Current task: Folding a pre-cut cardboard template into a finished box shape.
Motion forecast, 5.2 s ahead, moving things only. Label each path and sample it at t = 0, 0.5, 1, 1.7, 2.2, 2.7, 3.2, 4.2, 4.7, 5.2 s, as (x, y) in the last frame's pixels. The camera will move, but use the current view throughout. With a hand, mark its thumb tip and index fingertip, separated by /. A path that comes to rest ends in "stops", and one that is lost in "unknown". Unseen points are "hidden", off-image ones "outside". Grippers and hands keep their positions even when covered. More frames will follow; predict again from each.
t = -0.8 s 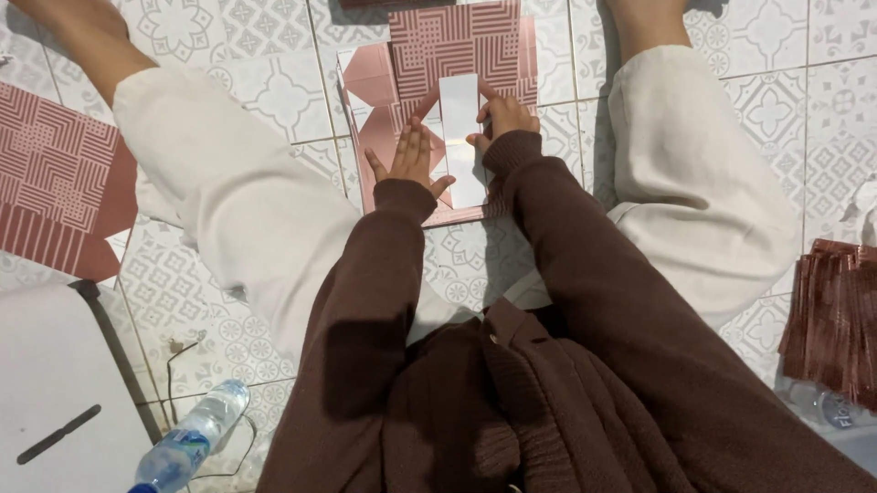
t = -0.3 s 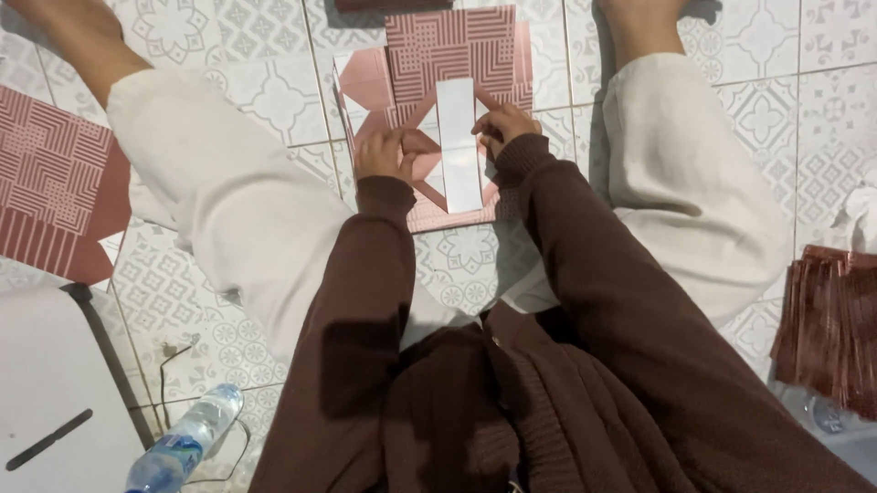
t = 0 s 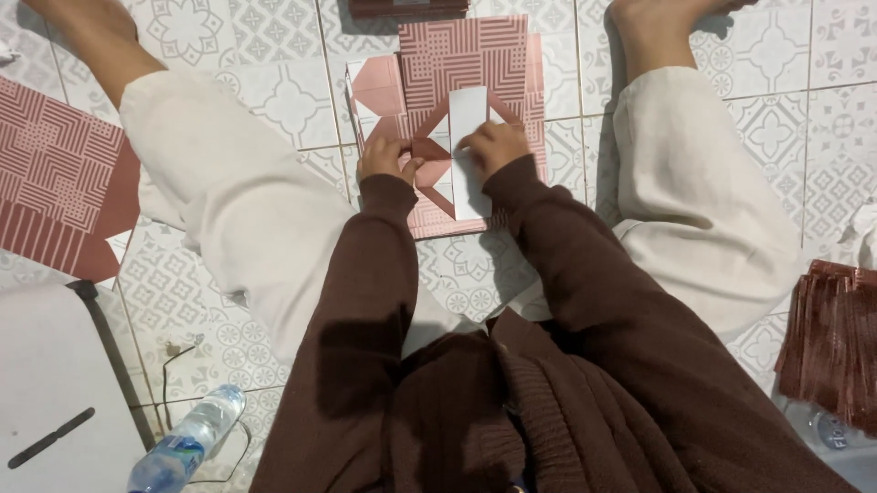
left hand: (424, 160)/(410, 145) (434, 183)/(422, 141) (431, 188)/(418, 138) (443, 143)/(447, 135) (447, 136)/(439, 134) (456, 185)/(456, 146) (458, 190)/(452, 149) (458, 180)/(445, 144) (463, 200)/(453, 152) (468, 203)/(452, 150)
right hand: (467, 148)/(459, 147) (443, 170)/(436, 158) (429, 171)/(423, 146) (502, 125)/(506, 99) (510, 127)/(515, 121) (508, 137)/(507, 132) (445, 157)/(447, 133) (513, 136)/(511, 126) (510, 144)/(513, 123) (501, 176)/(499, 133)

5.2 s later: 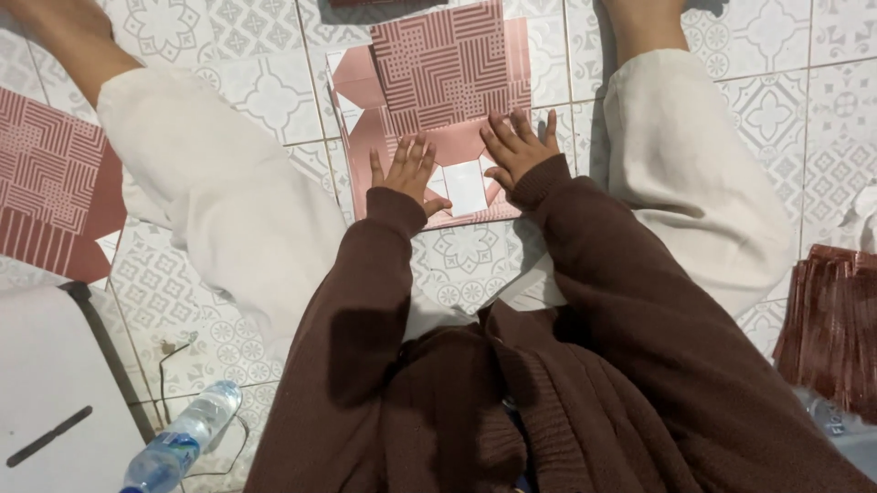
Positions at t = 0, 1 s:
left hand: (450, 201)/(433, 147) (465, 236)/(443, 164)
right hand: (482, 173)/(480, 129) (485, 211)/(472, 151)

